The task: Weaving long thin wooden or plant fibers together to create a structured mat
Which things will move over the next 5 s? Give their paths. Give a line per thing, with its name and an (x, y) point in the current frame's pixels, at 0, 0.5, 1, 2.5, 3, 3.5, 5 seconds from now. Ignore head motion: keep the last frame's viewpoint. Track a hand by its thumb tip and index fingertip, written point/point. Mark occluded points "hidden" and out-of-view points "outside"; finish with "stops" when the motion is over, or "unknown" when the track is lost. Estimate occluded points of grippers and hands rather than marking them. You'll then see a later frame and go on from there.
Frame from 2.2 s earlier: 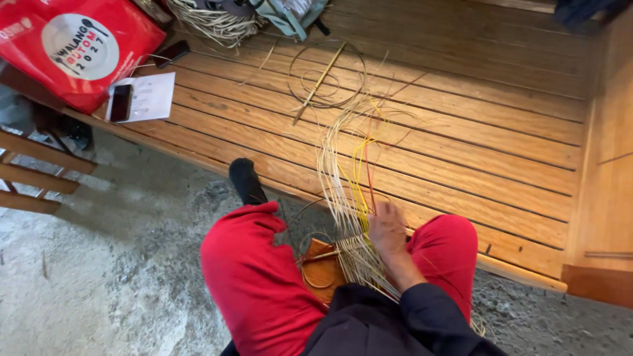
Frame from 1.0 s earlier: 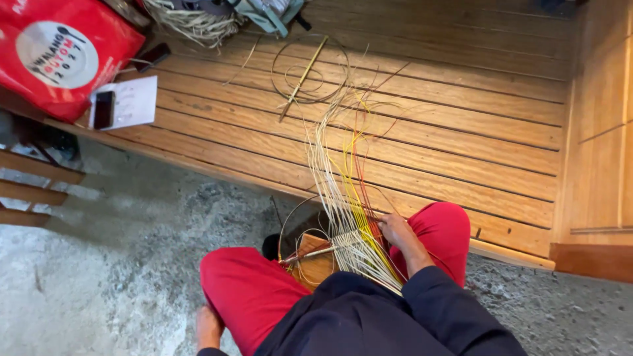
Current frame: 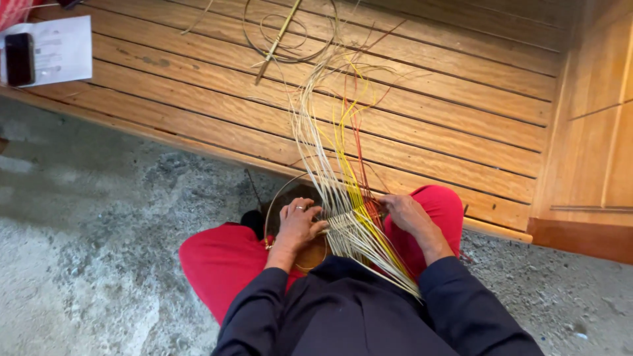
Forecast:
left hand: (323, 225)/(317, 214) (333, 204)/(323, 196) (388, 242)/(392, 230) (321, 230)/(323, 225) (325, 223)/(322, 223) (321, 226)/(320, 223) (323, 227)/(320, 225)
right hand: (386, 208)/(376, 203) (376, 204)/(370, 198) (483, 112)/(488, 113) (378, 210)/(375, 202) stops

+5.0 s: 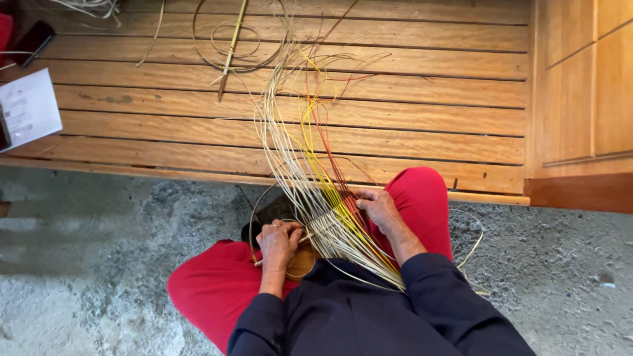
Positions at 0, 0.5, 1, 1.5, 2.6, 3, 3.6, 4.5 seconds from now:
left hand: (301, 232)/(299, 229) (300, 230)/(297, 229) (300, 232)/(301, 229) (298, 231)/(301, 227) (297, 234)/(299, 229) (303, 211)/(296, 209) (347, 192)/(348, 191) (353, 184)/(341, 187)
right hand: (354, 204)/(352, 194) (352, 202)/(349, 192) (351, 193)/(348, 191) (348, 193)/(345, 192) stops

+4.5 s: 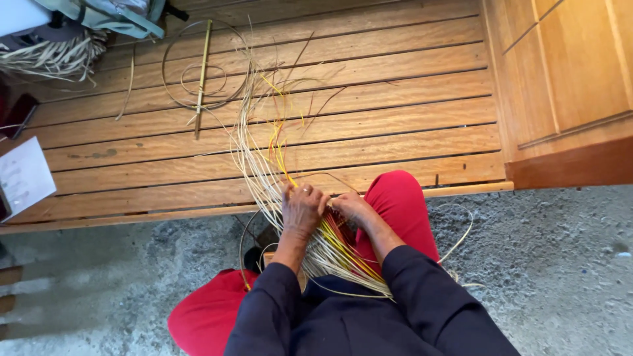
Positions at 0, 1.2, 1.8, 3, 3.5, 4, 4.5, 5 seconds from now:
left hand: (330, 196)/(320, 200) (362, 179)/(373, 178) (332, 199)/(326, 208) (350, 181)/(350, 177) (332, 198)/(325, 209) (323, 201)/(312, 205) (340, 189)/(338, 199) (326, 197)/(325, 201)

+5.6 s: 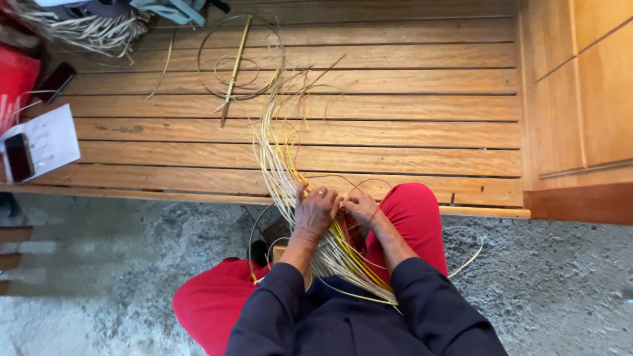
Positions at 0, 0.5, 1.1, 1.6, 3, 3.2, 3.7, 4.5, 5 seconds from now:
left hand: (343, 196)/(334, 199) (337, 205)/(332, 205) (195, 210)/(173, 195) (346, 207)/(337, 210) (304, 243)/(305, 243) (304, 243)/(305, 243) (304, 243)/(306, 241) (276, 231)/(287, 236) (289, 235)/(289, 229)

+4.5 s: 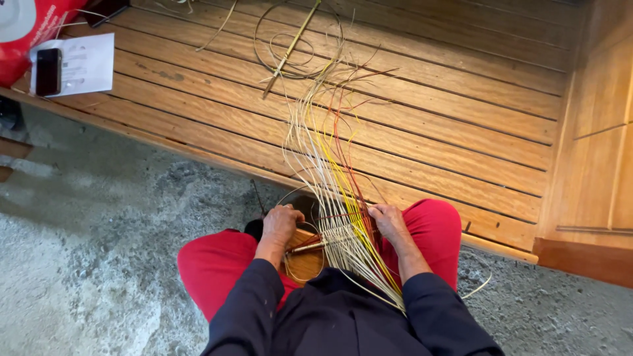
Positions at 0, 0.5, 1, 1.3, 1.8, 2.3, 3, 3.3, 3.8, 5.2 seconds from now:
left hand: (293, 215)/(301, 224) (303, 223)/(304, 217) (309, 242)/(302, 238) (299, 256)/(294, 253) (230, 249)/(226, 248) (295, 228)/(294, 222) (312, 233)/(307, 232) (311, 233)/(314, 232) (310, 233)/(315, 235) (321, 236)/(318, 239)
right hand: (369, 210)/(368, 209) (370, 209)/(368, 209) (371, 209)/(369, 207) (370, 209)/(368, 207) (373, 209)/(370, 208) (371, 208)/(368, 205) (370, 206)/(368, 204) (369, 207)/(368, 205) (373, 217)/(370, 216) (376, 227)/(373, 229)

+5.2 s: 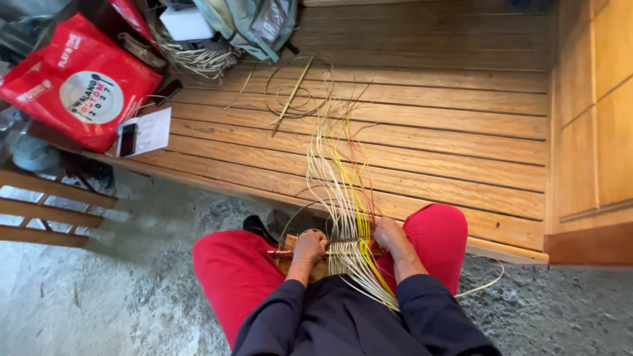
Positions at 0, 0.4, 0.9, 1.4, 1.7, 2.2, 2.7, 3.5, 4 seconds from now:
left hand: (325, 242)/(323, 245) (325, 244)/(324, 247) (323, 249)/(320, 251) (320, 247)/(316, 249) (322, 244)/(317, 247) (316, 243)/(311, 245) (317, 245)/(313, 248) (269, 223)/(275, 213) (220, 287)/(219, 278)
right hand: (379, 231)/(378, 234) (381, 233)/(382, 234) (375, 233)/(374, 235) (377, 233)/(377, 234) (382, 233)/(384, 232) (380, 232)/(380, 235) (325, 241)/(325, 240) (321, 259)/(322, 255) (317, 261)/(321, 262)

